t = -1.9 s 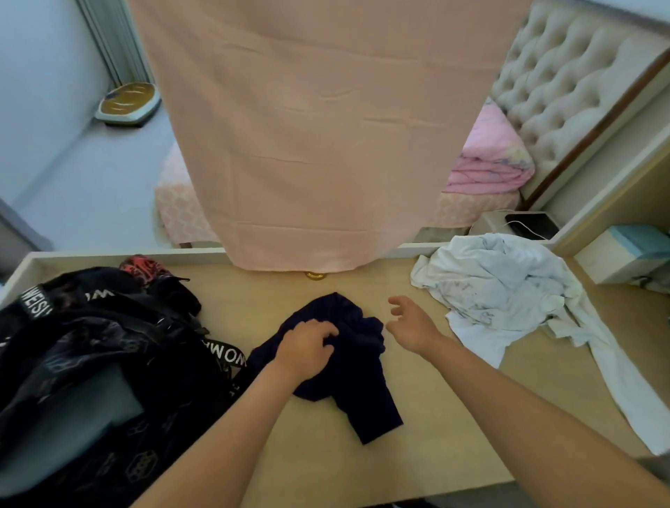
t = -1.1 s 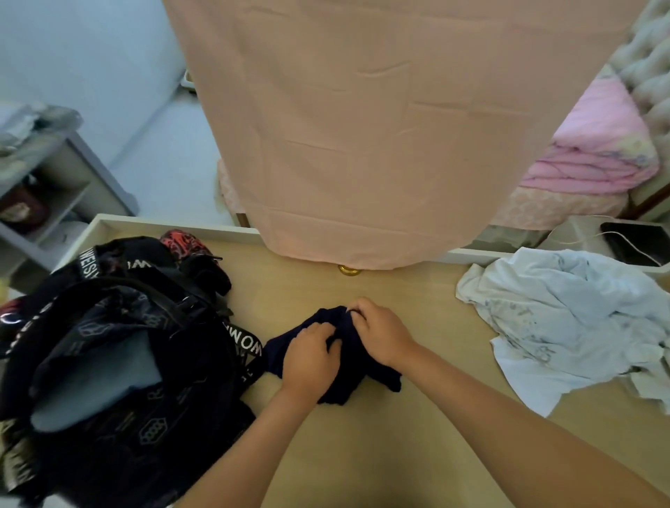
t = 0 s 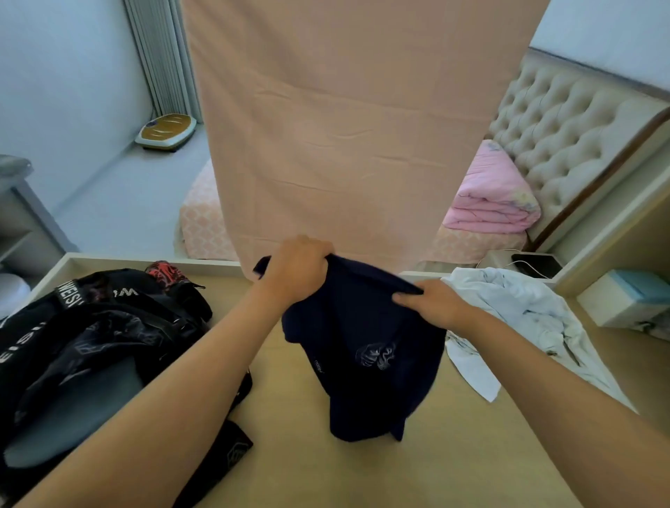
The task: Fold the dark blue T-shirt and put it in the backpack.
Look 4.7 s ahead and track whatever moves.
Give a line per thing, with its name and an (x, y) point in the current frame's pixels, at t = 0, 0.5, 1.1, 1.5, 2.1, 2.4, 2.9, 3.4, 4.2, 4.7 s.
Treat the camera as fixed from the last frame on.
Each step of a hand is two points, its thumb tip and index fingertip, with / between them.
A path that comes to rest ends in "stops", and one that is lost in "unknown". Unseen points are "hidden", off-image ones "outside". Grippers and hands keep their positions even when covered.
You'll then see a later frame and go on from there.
dark blue T-shirt: (366, 346) (365, 348) (334, 352) (347, 377) (345, 409) (349, 414) (345, 406) (341, 402) (395, 494) (347, 405)
left hand: (318, 253)/(324, 258) (332, 384)/(347, 370) (276, 349)/(280, 348) (323, 390)/(323, 366) (286, 375)/(284, 353) (274, 366)/(271, 343) (264, 344)/(274, 345) (262, 273)/(256, 275) (252, 207)/(266, 226) (283, 288)/(293, 288)
right hand: (394, 298)/(395, 300) (385, 392)/(363, 367) (407, 347)/(399, 346) (369, 365)/(352, 369) (347, 376)/(348, 382) (341, 356)/(331, 349) (312, 325)/(319, 328) (366, 283)/(380, 285) (563, 252)/(566, 261) (417, 284)/(429, 298)

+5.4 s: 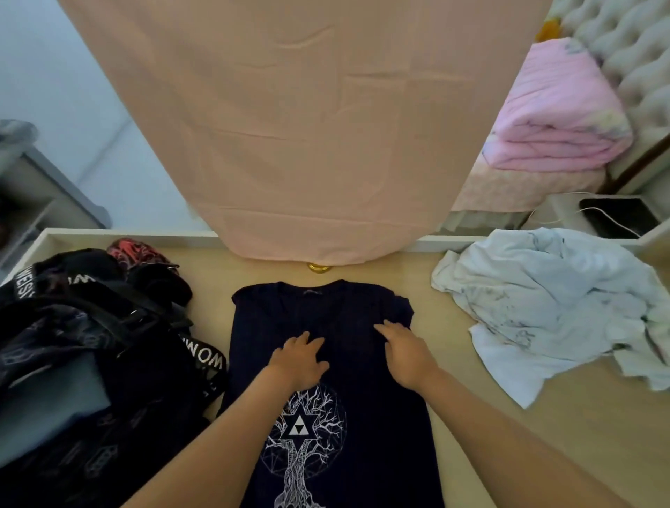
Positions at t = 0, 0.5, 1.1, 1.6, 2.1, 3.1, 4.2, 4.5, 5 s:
dark blue T-shirt: (325, 411) (342, 400) (341, 395) (336, 394) (322, 398) (320, 388) (329, 400) (323, 413) (316, 433)
left hand: (327, 362)/(322, 335) (366, 307)/(377, 274) (358, 318)/(363, 297) (288, 307)/(291, 289) (274, 315)/(279, 301) (243, 282)/(224, 278) outside/(272, 479) outside/(261, 499) (239, 465)/(247, 465)
right hand: (389, 345)/(376, 324) (383, 314)/(389, 314) (429, 316)/(438, 285) (385, 324)/(387, 307) (297, 301)/(277, 283) (327, 291)/(318, 267) (331, 488)/(335, 442) outside/(343, 471) (356, 462)/(357, 468)

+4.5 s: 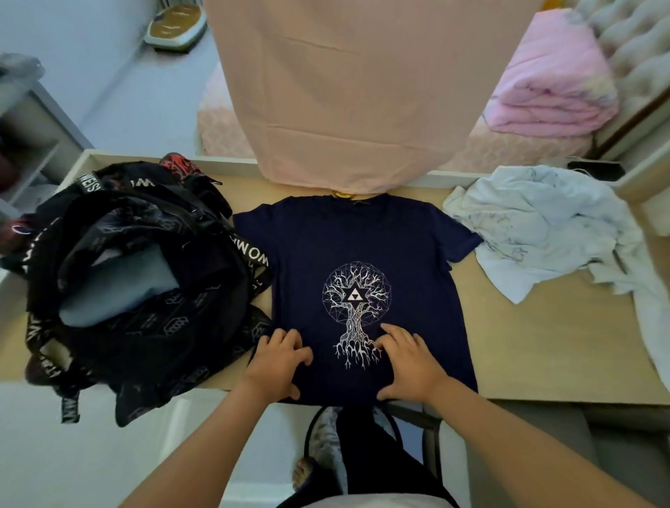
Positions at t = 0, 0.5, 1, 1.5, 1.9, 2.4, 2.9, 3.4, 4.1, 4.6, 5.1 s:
dark blue T-shirt: (358, 299) (358, 302) (361, 266) (361, 265) (367, 257) (364, 255) (363, 264) (372, 271) (376, 288) (373, 290) (367, 283)
left hand: (298, 396)/(308, 361) (296, 325)/(304, 324) (329, 282)/(344, 263) (335, 272)/(339, 271) (333, 198)/(329, 197) (362, 272)/(363, 242) (367, 307)/(364, 280) (313, 312)/(306, 298) (280, 338)/(280, 341) (314, 303)/(329, 276) (278, 227)/(280, 212)
right hand: (375, 397)/(374, 343) (390, 325)/(391, 329) (391, 308)/(387, 291) (410, 316)/(404, 312) (442, 216)/(442, 216) (425, 256)/(436, 266) (456, 286)/(468, 262) (409, 316)/(401, 299) (399, 341)/(387, 341) (381, 250)/(364, 235) (377, 218)/(372, 211)

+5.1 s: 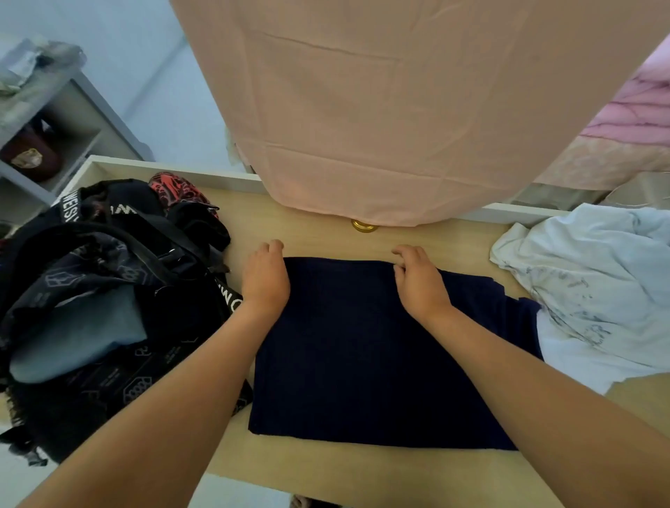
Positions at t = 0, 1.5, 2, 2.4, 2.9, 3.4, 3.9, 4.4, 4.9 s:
dark blue T-shirt: (375, 354) (394, 355) (407, 353) (428, 356) (398, 355) (404, 361) (377, 360) (353, 356) (377, 336)
left hand: (271, 271)/(278, 251) (465, 312)/(480, 287) (483, 289)/(488, 281) (535, 294)/(559, 300) (432, 304)/(455, 310) (479, 300)/(514, 297) (418, 288)/(432, 287) (360, 338)/(354, 307) (380, 366)/(372, 332)
right hand: (399, 266)/(394, 256) (539, 338)/(542, 339) (530, 325)/(535, 321) (536, 327)/(562, 306) (485, 343)/(482, 357) (513, 349)/(517, 339) (459, 364)/(482, 358) (395, 360)/(384, 321) (426, 353)/(422, 319)

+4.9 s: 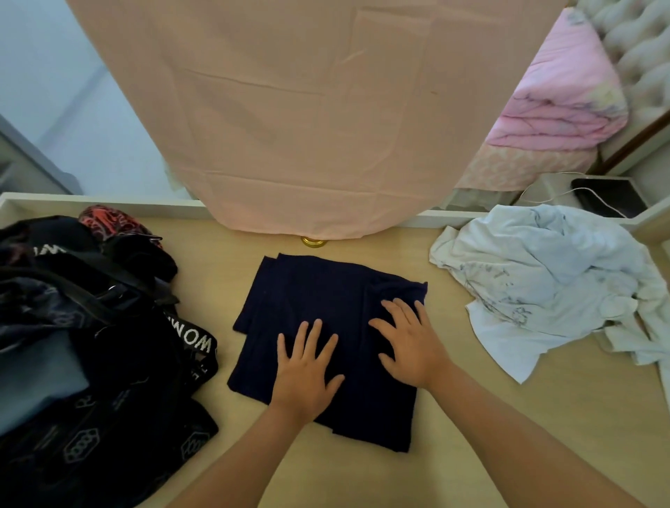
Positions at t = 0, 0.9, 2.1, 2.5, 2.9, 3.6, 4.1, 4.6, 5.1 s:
dark blue T-shirt: (335, 346) (316, 362) (317, 375) (319, 376) (319, 388) (318, 388) (312, 422) (309, 430) (310, 421)
left hand: (341, 374)/(330, 342) (271, 398)/(270, 373) (284, 278)/(288, 278) (293, 283)/(305, 275) (290, 308)/(296, 296) (267, 316)/(274, 307) (234, 440)/(246, 427) (263, 447)/(276, 397) (262, 430)/(264, 381)
right hand: (381, 355)/(375, 323) (380, 359)/(385, 361) (354, 269)/(355, 265) (362, 283)/(353, 280) (354, 309)/(346, 309) (355, 308)/(350, 305) (384, 406)/(372, 403) (342, 455)/(344, 394) (343, 406)/(371, 361)

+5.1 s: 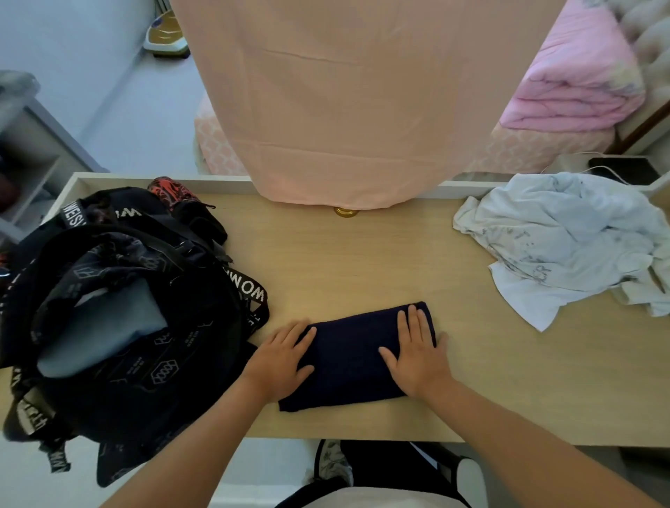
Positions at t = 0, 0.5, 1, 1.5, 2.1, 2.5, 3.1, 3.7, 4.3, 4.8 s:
dark blue T-shirt: (354, 358) (361, 340) (363, 333) (360, 335) (367, 320) (367, 317) (376, 310) (378, 306) (361, 321) (246, 369)
left hand: (314, 364)/(311, 327) (346, 341)/(341, 337) (343, 390)/(334, 346) (342, 426)/(353, 368) (350, 335)/(360, 316) (365, 365)/(356, 312) (359, 309)/(344, 279) (370, 294)/(351, 277) (354, 332)/(358, 308) (247, 383)/(247, 358)
right hand: (384, 343)/(405, 310) (377, 331)/(380, 310) (383, 367)/(370, 336) (386, 389)/(366, 354) (395, 325)/(405, 318) (376, 364)/(376, 316) (410, 307)/(400, 301) (391, 306)/(388, 280) (373, 335)/(360, 299) (254, 386)/(251, 351)

